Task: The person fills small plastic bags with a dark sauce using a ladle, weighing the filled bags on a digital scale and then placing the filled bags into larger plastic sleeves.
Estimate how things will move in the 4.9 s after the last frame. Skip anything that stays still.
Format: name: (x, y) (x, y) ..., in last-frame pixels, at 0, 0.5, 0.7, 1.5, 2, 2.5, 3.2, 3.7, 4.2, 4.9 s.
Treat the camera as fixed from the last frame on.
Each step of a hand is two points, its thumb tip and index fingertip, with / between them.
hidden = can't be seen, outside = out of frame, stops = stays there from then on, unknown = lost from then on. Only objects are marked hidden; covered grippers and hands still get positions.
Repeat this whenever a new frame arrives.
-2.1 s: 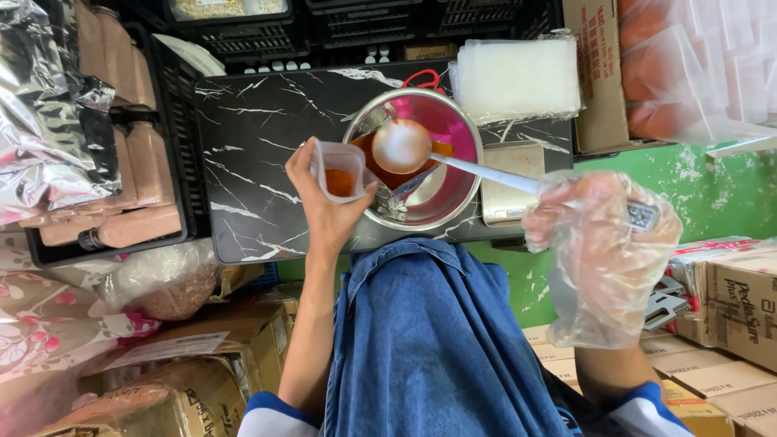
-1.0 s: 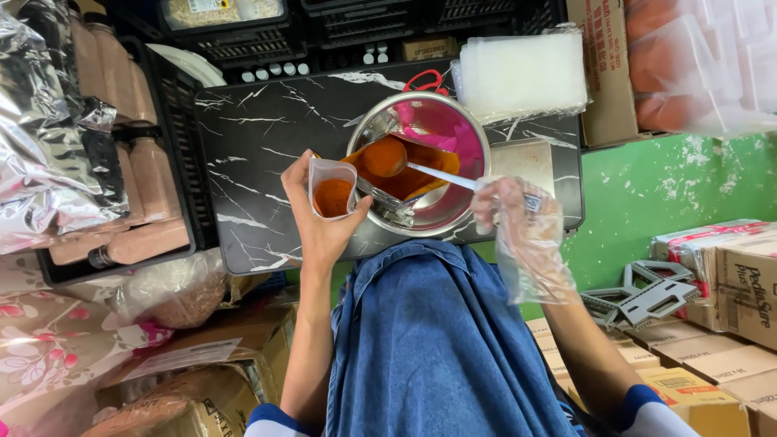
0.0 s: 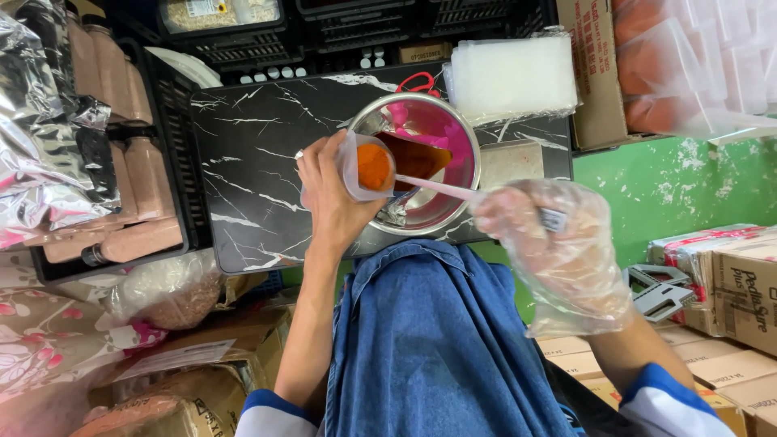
long-handled metal ladle: (439, 188) (393, 182) (437, 161) (435, 173) (431, 165) (456, 178) (459, 195) (410, 205) (467, 184) (430, 169)
frosted plastic zip pouch: (362, 168) (355, 166) (343, 162) (245, 197) (241, 197) (286, 184) (362, 168) (356, 168) (354, 168) (346, 228)
left hand: (390, 186)/(345, 134) (376, 188)/(332, 131) (377, 181)/(318, 127) (267, 193)/(186, 164) (270, 194)/(184, 162) (336, 191)/(260, 145) (390, 188)/(337, 134) (385, 185)/(326, 134) (388, 184)/(326, 136) (385, 253)/(347, 185)
right hand: (496, 214)/(493, 199) (416, 179)/(406, 188) (575, 166)/(542, 174) (452, 150)/(441, 175) (460, 162)/(449, 170) (516, 180)/(494, 188) (541, 331)/(547, 216) (446, 248)/(430, 230) (600, 296)/(562, 221) (475, 174)/(469, 176)

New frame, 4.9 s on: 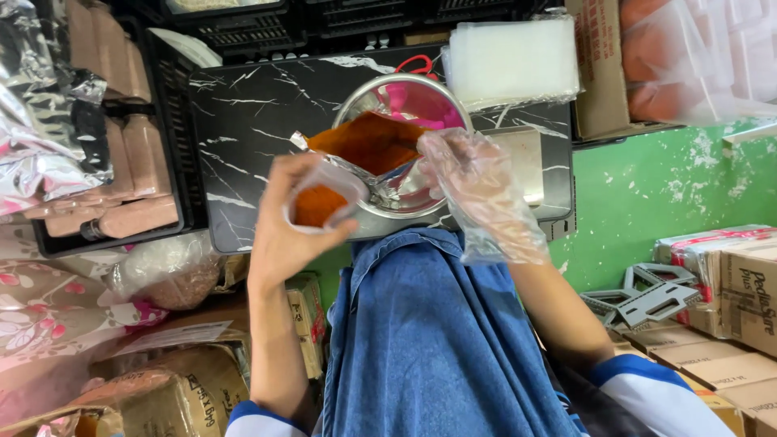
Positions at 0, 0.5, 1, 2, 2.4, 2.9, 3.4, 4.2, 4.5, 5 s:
frosted plastic zip pouch: (323, 202) (549, 163) (551, 156) (551, 156) (551, 156) (550, 155) (565, 155) (621, 133) (612, 146) (594, 157)
left hand: (362, 228)/(323, 158) (566, 192)/(561, 134) (532, 215)/(482, 119) (563, 226)/(552, 115) (491, 158)/(505, 121) (534, 135)/(561, 112) (537, 139)/(527, 144) (580, 133)/(555, 142) (548, 114)/(530, 125) (531, 132)/(514, 144)
right hand: (449, 146)/(445, 150) (575, 163)/(563, 158) (695, 167)/(629, 136) (658, 174)/(621, 164) (604, 202)/(601, 178) (558, 200)/(567, 183) (601, 167)/(615, 163) (650, 105)/(748, 49) (677, 123)/(740, 69) (637, 126)/(650, 134)

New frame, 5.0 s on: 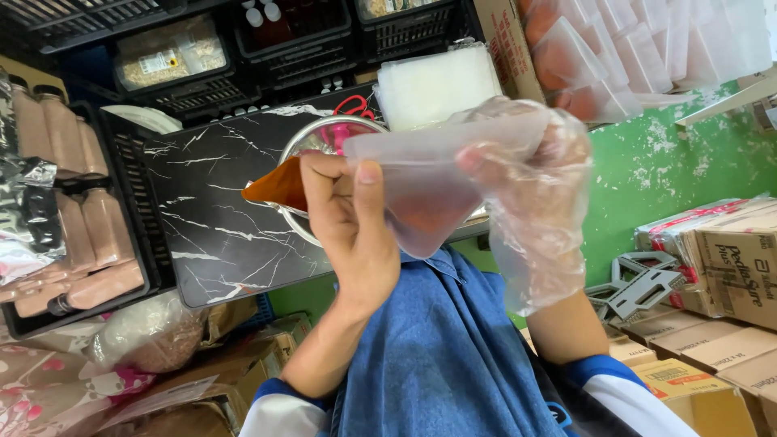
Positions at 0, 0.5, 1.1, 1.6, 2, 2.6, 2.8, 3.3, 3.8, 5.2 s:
frosted plastic zip pouch: (431, 180) (388, 195) (330, 260) (430, 250) (529, 183) outside outside outside stops
frosted plastic zip pouch: hidden hidden hidden hidden hidden (440, 88) (440, 88) (438, 87) (418, 70) (353, 177)
left hand: (360, 169)/(360, 180) (358, 197)/(362, 188) (263, 272)/(290, 263) (390, 224)/(429, 232) (526, 127)/(545, 134) (432, 106)/(425, 97) (415, 98)/(374, 87) (393, 92)/(393, 92) (385, 65)/(384, 72) (252, 188)/(264, 200)
right hand: (460, 149)/(477, 153) (380, 192)/(396, 175) (323, 281)/(340, 230) (381, 269)/(398, 227) (555, 174)/(567, 169) outside outside outside (442, 132)/(438, 89) (434, 183)/(417, 154)

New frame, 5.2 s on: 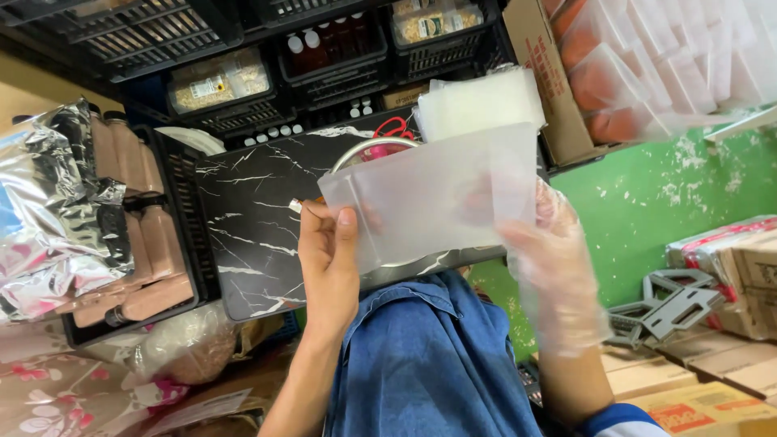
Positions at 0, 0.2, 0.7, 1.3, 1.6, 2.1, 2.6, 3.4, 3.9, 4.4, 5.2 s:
frosted plastic zip pouch: (431, 198) (441, 206) (397, 210) (456, 177) (410, 152) (349, 142) (403, 169) (390, 171) (394, 179) (381, 179) (397, 188)
left hand: (344, 209)/(351, 219) (391, 256)/(391, 256) (439, 283)/(424, 287) (439, 224)/(426, 239) (444, 221)/(440, 241) (400, 199)/(396, 163) (329, 170)/(274, 141) (314, 174)/(282, 170) (288, 172)/(288, 174) (301, 172)/(278, 167) (319, 182)/(306, 168)
right hand: (523, 205)/(493, 176) (467, 207)/(484, 191) (422, 278)/(412, 253) (432, 226)/(428, 230) (454, 184)/(460, 199) (441, 214)/(446, 220) (483, 185)/(454, 188) (448, 168)/(454, 182) (457, 177)/(469, 195) (444, 181)/(458, 187) (447, 170)/(458, 163)

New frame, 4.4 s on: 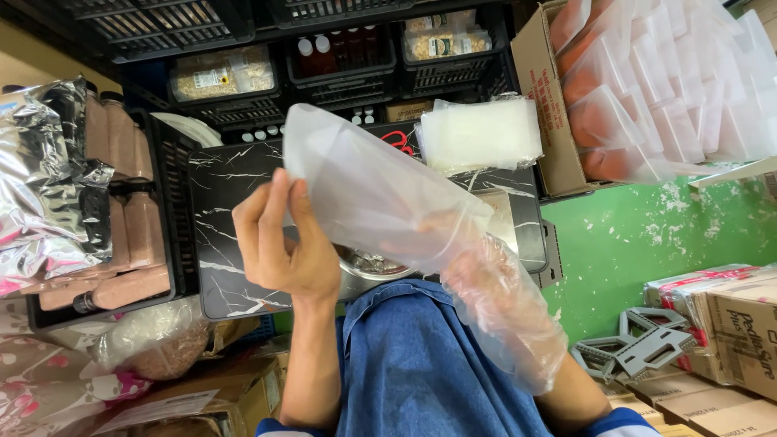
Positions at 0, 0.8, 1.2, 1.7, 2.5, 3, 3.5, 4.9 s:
long-handled metal ladle: (398, 220) (398, 220) (398, 220) (398, 220) (398, 220) (398, 220) (398, 220) (370, 220)
frosted plastic zip pouch: (379, 194) (393, 202) (384, 200) (389, 203) (391, 205) (377, 211) (353, 331) (318, 271)
left hand: (299, 181)/(276, 174) (317, 193)/(305, 179) (306, 191)/(291, 173) (309, 181)/(306, 186) (305, 194)/(303, 202) (269, 229)/(273, 240) (359, 382)/(404, 274) (311, 259)/(302, 230)
right hand: (441, 203)/(454, 210) (443, 189)/(454, 184) (444, 196)/(455, 185) (441, 212)/(451, 193) (449, 264)/(452, 238) (436, 239)/(435, 234) (407, 346)/(385, 247) (358, 224)/(350, 221)

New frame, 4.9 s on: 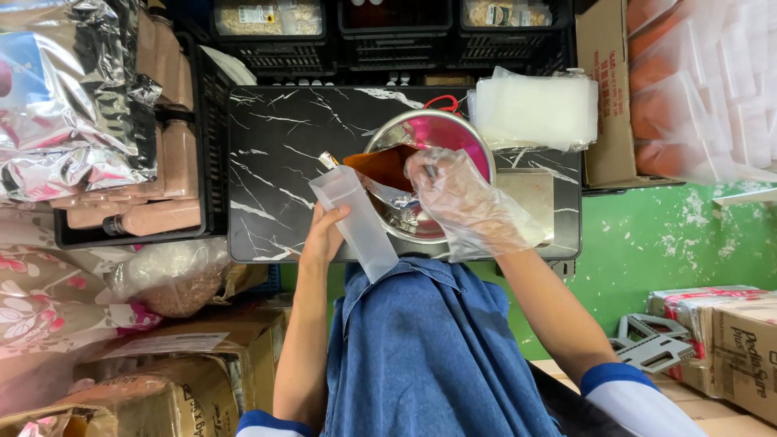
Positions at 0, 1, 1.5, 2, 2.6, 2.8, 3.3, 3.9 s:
long-handled metal ladle: (425, 171) (442, 183) (464, 181) (480, 177) (501, 178) (477, 183) (409, 194) (513, 163)
frosted plastic zip pouch: (354, 222) (379, 221) (342, 205) (341, 198) (365, 184) (376, 180) (367, 178) (343, 175)
left hand: (351, 207)/(341, 178) (373, 205)/(367, 159) (353, 212)/(328, 163) (367, 225)/(334, 163) (387, 226)/(360, 147) (401, 226)/(367, 140) (399, 206)/(346, 138) (381, 201)/(320, 139)
right hand: (411, 174)/(403, 171) (444, 181)/(429, 195) (508, 195)/(504, 201) (529, 191)/(523, 203) (565, 180)/(557, 206) (518, 181)/(510, 202) (419, 195)/(405, 197) (592, 171)/(569, 176)

